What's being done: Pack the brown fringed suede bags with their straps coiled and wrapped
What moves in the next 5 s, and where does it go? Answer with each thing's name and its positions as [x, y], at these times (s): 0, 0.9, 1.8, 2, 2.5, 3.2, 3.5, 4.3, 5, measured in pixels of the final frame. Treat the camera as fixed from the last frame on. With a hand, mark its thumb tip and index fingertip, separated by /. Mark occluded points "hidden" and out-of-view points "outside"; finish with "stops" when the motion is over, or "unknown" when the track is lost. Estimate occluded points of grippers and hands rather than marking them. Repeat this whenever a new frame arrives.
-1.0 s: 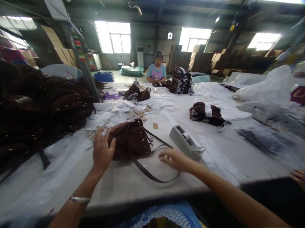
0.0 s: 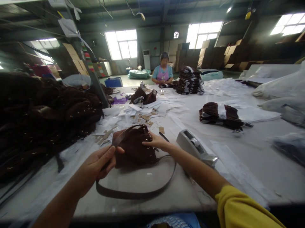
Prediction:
brown fringed suede bag with strap: [134, 146] [127, 166] [140, 202] [144, 191] [146, 194] [140, 169] [141, 169] [149, 127] [154, 129]
left hand: [114, 150]/[121, 153] [119, 179]/[117, 186] unknown
right hand: [144, 142]/[144, 131] [146, 176]/[145, 170] [167, 208]/[166, 221] [174, 197]/[179, 205] [179, 199]/[188, 207] [164, 157]/[166, 155] [163, 150]/[168, 148] [160, 115]/[162, 112] [156, 129]/[147, 125]

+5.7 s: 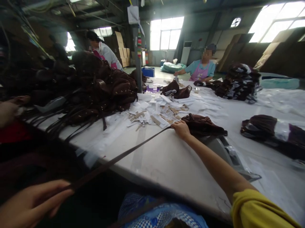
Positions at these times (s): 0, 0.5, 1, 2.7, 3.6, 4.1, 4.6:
short white paper sleeve: hidden hidden hidden [109, 90] [223, 114] [245, 114] [181, 110]
right hand: [171, 126]/[171, 128] [121, 187]/[114, 176] [133, 173]/[127, 161] [130, 159]/[129, 166] unknown

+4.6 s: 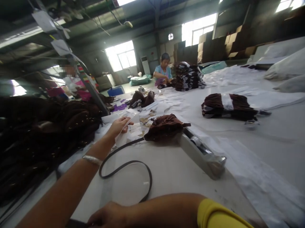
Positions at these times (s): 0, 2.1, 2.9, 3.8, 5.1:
brown fringed suede bag with strap: [165, 129] [149, 132] [162, 129] [152, 143] [139, 153]
long translucent white strap sleeve: hidden [63, 166] [12, 139] outside outside
left hand: [132, 117]/[130, 120] [60, 150]/[62, 151] outside unknown

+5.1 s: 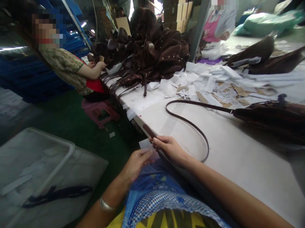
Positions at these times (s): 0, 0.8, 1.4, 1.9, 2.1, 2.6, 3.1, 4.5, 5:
brown fringed suede bag with strap: [272, 120] [248, 114] [251, 115] [252, 116] [252, 115] hidden hidden hidden outside
long translucent white strap sleeve: [147, 152] [133, 158] [136, 159] [137, 159] [137, 159] [139, 145] [117, 141] [131, 159] [132, 152]
left hand: [153, 151]/[156, 151] [131, 134]/[131, 134] [134, 133]/[135, 134] [133, 133]/[134, 134] [133, 134]/[135, 134] [145, 142]/[147, 142] [120, 135]/[124, 134] [137, 152]/[140, 152] [142, 144]/[141, 151]
right hand: [153, 140]/[149, 141] [149, 149]/[152, 158] [150, 149]/[150, 156] [150, 149]/[150, 156] [149, 150]/[150, 156] [148, 150]/[151, 159] [151, 150]/[150, 133] unknown

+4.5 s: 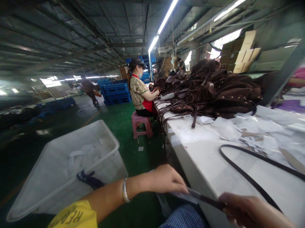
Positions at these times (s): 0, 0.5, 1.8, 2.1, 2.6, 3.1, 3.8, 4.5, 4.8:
long translucent white strap sleeve: [180, 195] [180, 187] [178, 176] [190, 182] [192, 184] [207, 180] [246, 195] [257, 193] [247, 189]
left hand: [191, 192]/[191, 193] [195, 185]/[188, 192] [193, 175]/[184, 184] [205, 178]/[191, 182] [205, 177]/[195, 183] [232, 177]/[215, 182] outside/[281, 205] outside outside

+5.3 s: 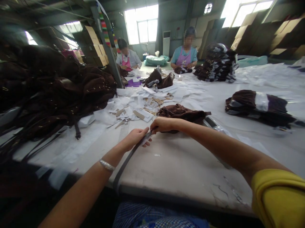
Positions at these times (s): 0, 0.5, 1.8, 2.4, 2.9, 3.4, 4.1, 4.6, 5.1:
brown fringed suede bag with strap: [181, 115] [181, 115] [179, 118] [181, 116] [187, 115] [189, 116] [186, 117] [185, 116] [180, 117]
long translucent white strap sleeve: [125, 165] [110, 175] [115, 148] [99, 165] [104, 181] [144, 209] [150, 212] [135, 205] [129, 165]
left hand: [151, 129]/[151, 139] [113, 184]/[117, 192] [144, 144]/[149, 137] [163, 150]/[163, 152] [171, 139]/[171, 137] [175, 138]/[176, 141] [167, 138]/[169, 137] [166, 149]/[167, 152] [124, 169]/[123, 169]
right hand: [154, 133]/[153, 135] [147, 126]/[142, 121] [165, 153]/[158, 146] [181, 142]/[173, 144] [152, 158]/[149, 160] [153, 163]/[150, 167] [157, 163]/[151, 168] [176, 150]/[172, 145] [223, 133]/[219, 131]

